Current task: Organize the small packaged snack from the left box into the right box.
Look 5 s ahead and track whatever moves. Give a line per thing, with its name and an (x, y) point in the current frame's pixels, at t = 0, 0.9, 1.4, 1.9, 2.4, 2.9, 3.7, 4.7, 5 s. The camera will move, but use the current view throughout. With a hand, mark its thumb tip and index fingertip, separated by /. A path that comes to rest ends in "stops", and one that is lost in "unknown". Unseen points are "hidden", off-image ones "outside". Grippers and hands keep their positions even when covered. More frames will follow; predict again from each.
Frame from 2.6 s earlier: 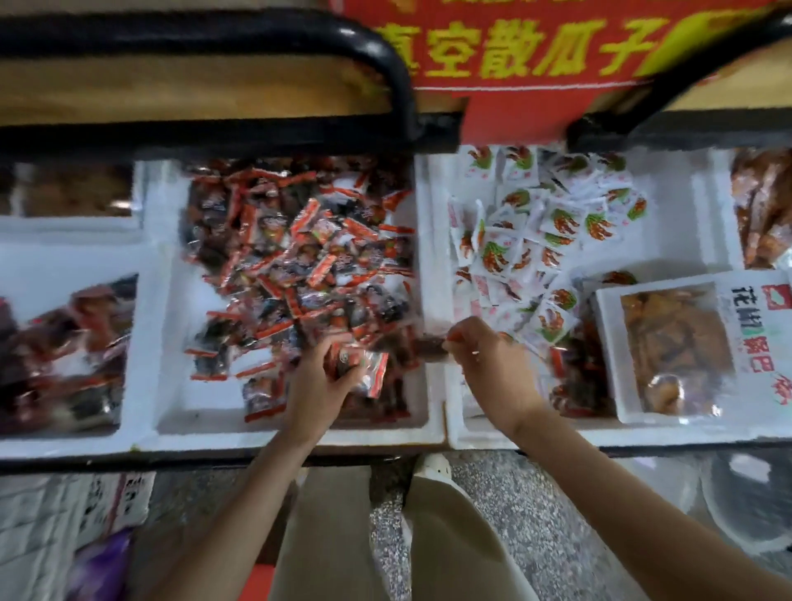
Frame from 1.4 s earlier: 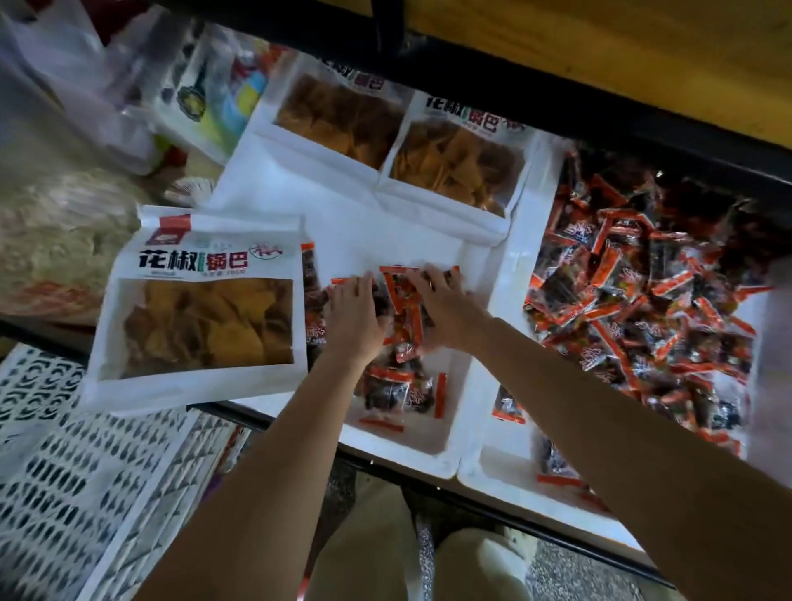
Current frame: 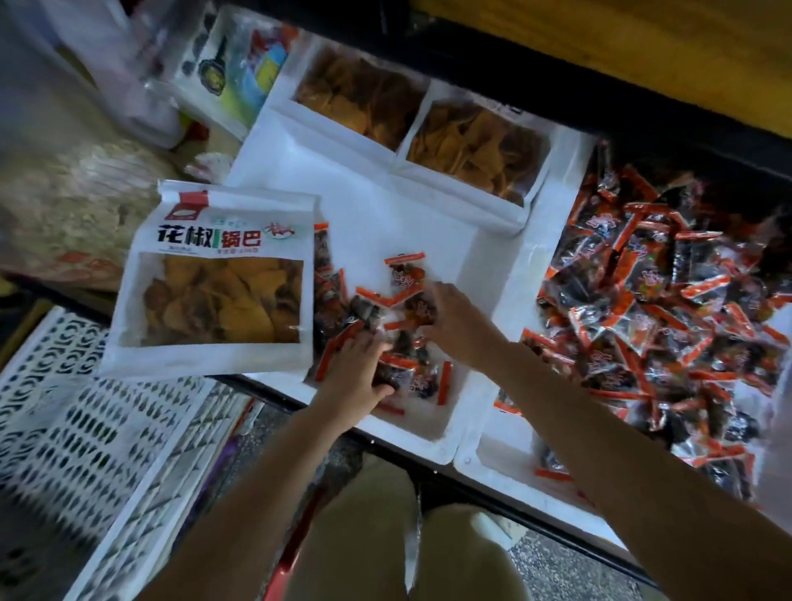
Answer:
handful of orange-edged snack packets: (394, 372) (473, 325) (615, 323) hidden hidden hidden hidden hidden hidden
handful of orange-edged snack packets: (418, 312) (525, 279) (672, 325) hidden hidden hidden hidden hidden hidden
orange-edged snack packet: (406, 275) (406, 275) (406, 275) (406, 275) (401, 282) (432, 314) (461, 321) (754, 309) hidden
handful of orange-edged snack packets: hidden (378, 359) (378, 359) (378, 359) (388, 354) (395, 351) (391, 363) (661, 287) hidden
left hand: (393, 383)/(390, 343) (483, 342)/(465, 311) (610, 331)/(627, 289) (407, 365)/(405, 324) (386, 329)/(363, 297) (391, 332)/(363, 313) (389, 369)/(376, 339) (665, 317)/(676, 271) (580, 350)/(590, 323)
right hand: (420, 327)/(426, 288) (515, 297)/(518, 291) (672, 330)/(668, 350) (523, 359)/(515, 323) (404, 294)/(405, 247) (424, 317)/(425, 296) (462, 321)/(474, 309) (728, 321)/(743, 315) (660, 367)/(692, 325)

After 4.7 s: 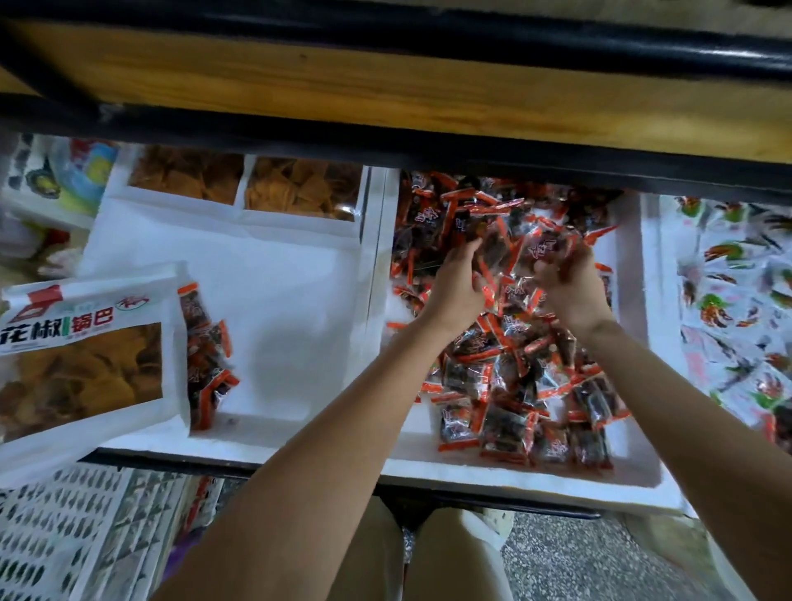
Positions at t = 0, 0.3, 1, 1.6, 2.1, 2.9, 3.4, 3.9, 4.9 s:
white bag of rice crackers: (80, 369) (80, 369) (97, 359) outside outside (115, 249) (159, 270) stops
handful of orange-edged snack packets: (207, 359) (207, 359) (207, 359) (200, 368) (244, 388) (281, 404) (281, 408) (295, 401) (396, 321)
orange-edged snack packet: hidden hidden hidden hidden hidden hidden (175, 374) (210, 380) (319, 407)
left hand: (479, 277)/(477, 238) (410, 325)/(415, 300) outside outside outside (43, 310)/(50, 321) (184, 382)/(149, 375) (228, 384)/(196, 374) (328, 403)/(311, 387)
right hand: (534, 266)/(548, 257) (482, 318)/(495, 277) (164, 364)/(178, 366) (172, 356)/(158, 330) (221, 408)/(223, 386) (254, 411)/(258, 365) (274, 411)/(258, 369) (287, 380)/(283, 374) (408, 329)/(427, 339)

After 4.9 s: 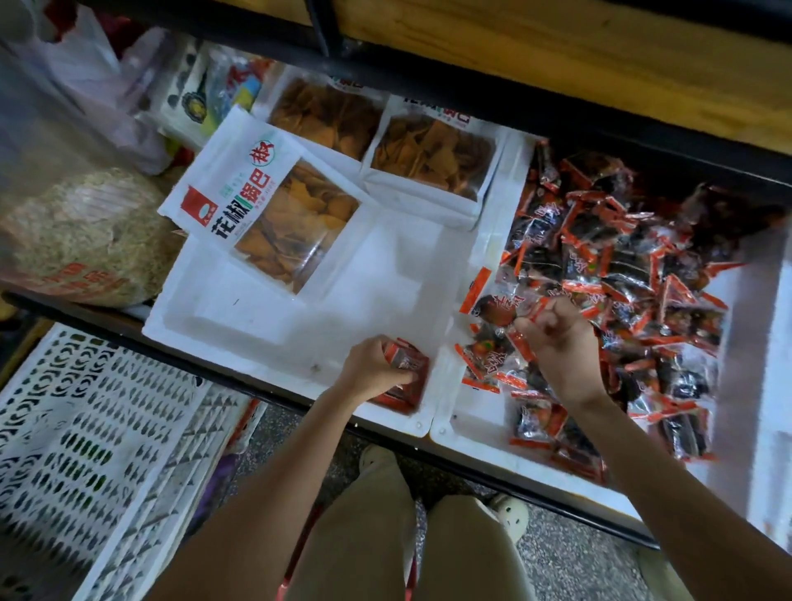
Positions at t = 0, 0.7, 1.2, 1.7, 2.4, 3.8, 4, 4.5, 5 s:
white bag of rice crackers: hidden outside outside outside outside (374, 306) (363, 308) stops
handful of orange-edged snack packets: (505, 310) (676, 312) hidden hidden hidden hidden hidden hidden hidden
orange-edged snack packet: (403, 374) (595, 342) hidden hidden hidden hidden hidden hidden hidden
left hand: (414, 373)/(399, 353) (610, 344)/(595, 311) (736, 405)/(741, 374) outside outside (370, 339)/(366, 310) (552, 407)/(547, 376) outside outside
right hand: (522, 320)/(548, 334) (692, 338)/(704, 333) outside outside outside (480, 374)/(468, 358) (617, 428)/(607, 418) outside outside

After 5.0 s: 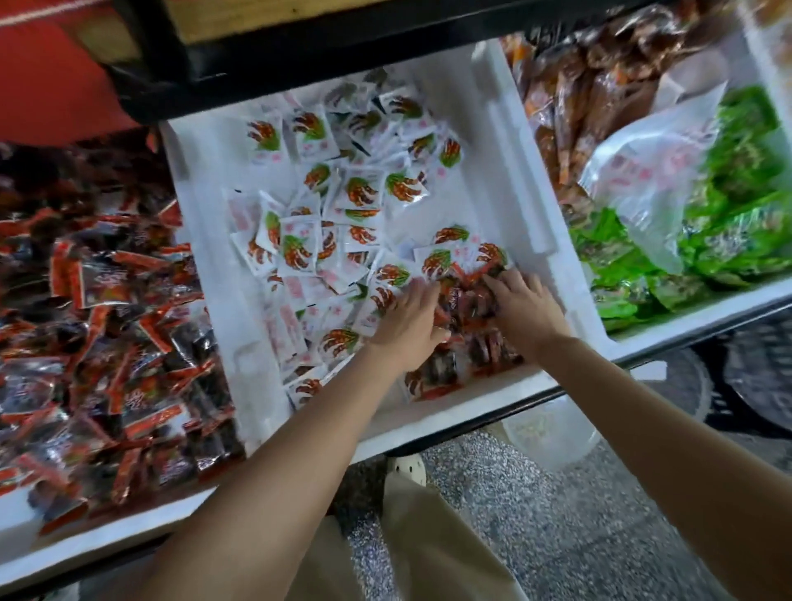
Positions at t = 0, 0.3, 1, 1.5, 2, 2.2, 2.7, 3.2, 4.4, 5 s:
handful of orange-edged snack packets: (448, 316) (449, 327) (378, 348) (337, 371) (165, 407) (81, 383) hidden hidden hidden hidden
handful of orange-edged snack packets: (480, 310) (505, 321) (431, 356) (437, 335) (221, 398) (116, 370) hidden hidden hidden hidden
handful of orange-edged snack packets: hidden hidden hidden hidden hidden hidden (427, 369) (427, 369) (413, 337) (226, 443)
handful of orange-edged snack packets: hidden hidden (496, 291) (496, 291) (496, 291) (496, 291) (496, 291) (496, 291) (467, 336) (340, 401)
left hand: (446, 326)/(436, 276) (451, 318)/(445, 296) (398, 345)/(371, 324) (339, 377)/(307, 365) (105, 409)/(111, 426) (4, 412)/outside (160, 474)/(159, 459) (391, 395)/(399, 377) (398, 316)/(395, 325) (235, 427)/(227, 431)
right hand: (497, 311)/(489, 273) (514, 320)/(517, 310) (427, 340)/(431, 339) (446, 332)/(436, 315) (189, 410)/(210, 380) (96, 378)/(113, 338) (316, 462)/(294, 417) (493, 355)/(480, 325) (464, 319)/(464, 297) (317, 391)/(322, 395)

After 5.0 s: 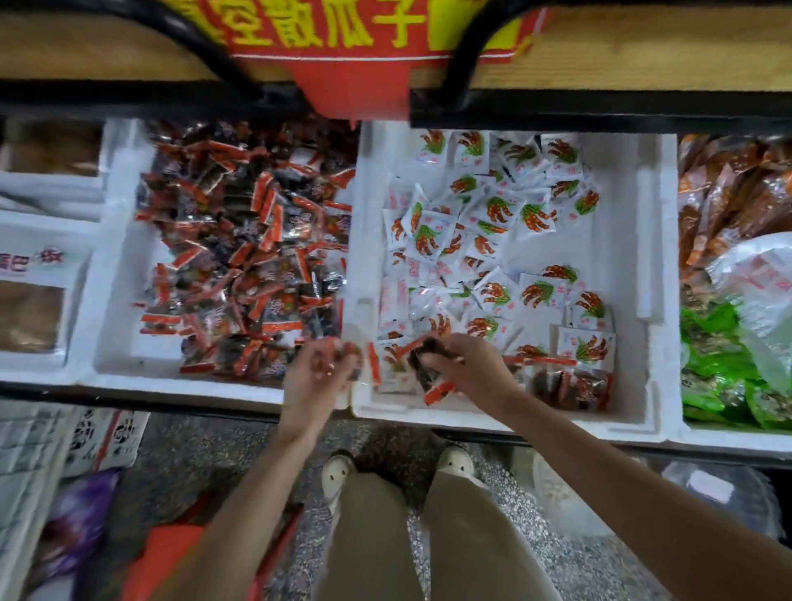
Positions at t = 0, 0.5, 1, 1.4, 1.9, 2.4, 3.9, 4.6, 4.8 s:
orange-edged snack packet: hidden hidden (506, 378) (516, 383) (354, 331) hidden hidden hidden hidden
orange-edged snack packet: hidden hidden (538, 382) (558, 390) (414, 345) hidden hidden hidden hidden
pile of white snack sachets: (489, 248) (489, 248) (489, 248) (489, 248) (489, 248) (489, 248) (489, 264) (478, 272) (488, 268)
left hand: (347, 352)/(339, 353) (270, 271)/(267, 256) (494, 380)/(496, 350) (514, 385)/(511, 354) (373, 343)/(367, 325) (292, 337)/(294, 311) (282, 286)/(263, 273) (434, 277)/(437, 222) (444, 265)/(435, 225)
right hand: (415, 351)/(416, 356) (352, 285)/(352, 255) (534, 393)/(537, 343) (572, 380)/(548, 368) (411, 346)/(422, 338) (370, 328)/(371, 305) (403, 313)/(380, 275) (495, 242)/(463, 206) (536, 229)/(502, 186)

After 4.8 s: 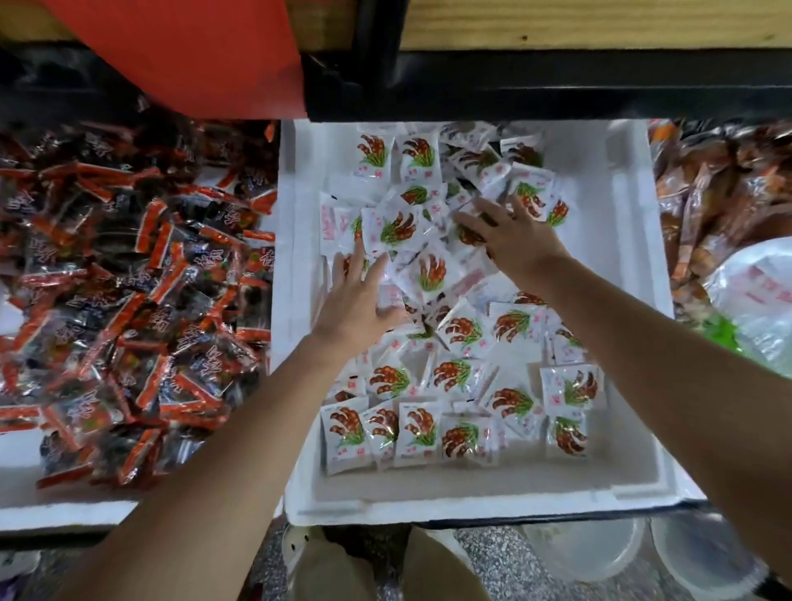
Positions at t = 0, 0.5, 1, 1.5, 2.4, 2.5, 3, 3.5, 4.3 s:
pile of white snack sachets: (452, 297) (444, 294) (448, 290) (446, 289) (451, 271) (444, 273) (455, 259) (472, 240) (472, 240)
left hand: (399, 301)/(384, 252) (411, 294)/(411, 246) (377, 223)/(381, 192) (433, 387)/(438, 339) (405, 430)/(448, 404) (369, 431)/(434, 408) (414, 358)/(425, 320) (144, 412)/(145, 356) (72, 357)/(59, 281)
right hand: (503, 248)/(459, 201) (436, 344)/(414, 289) (484, 206)/(490, 165) (491, 361)/(479, 313) (493, 436)/(459, 386) (497, 446)/(459, 395) (525, 312)/(494, 290) (179, 435)/(138, 360) (101, 317)/(95, 293)

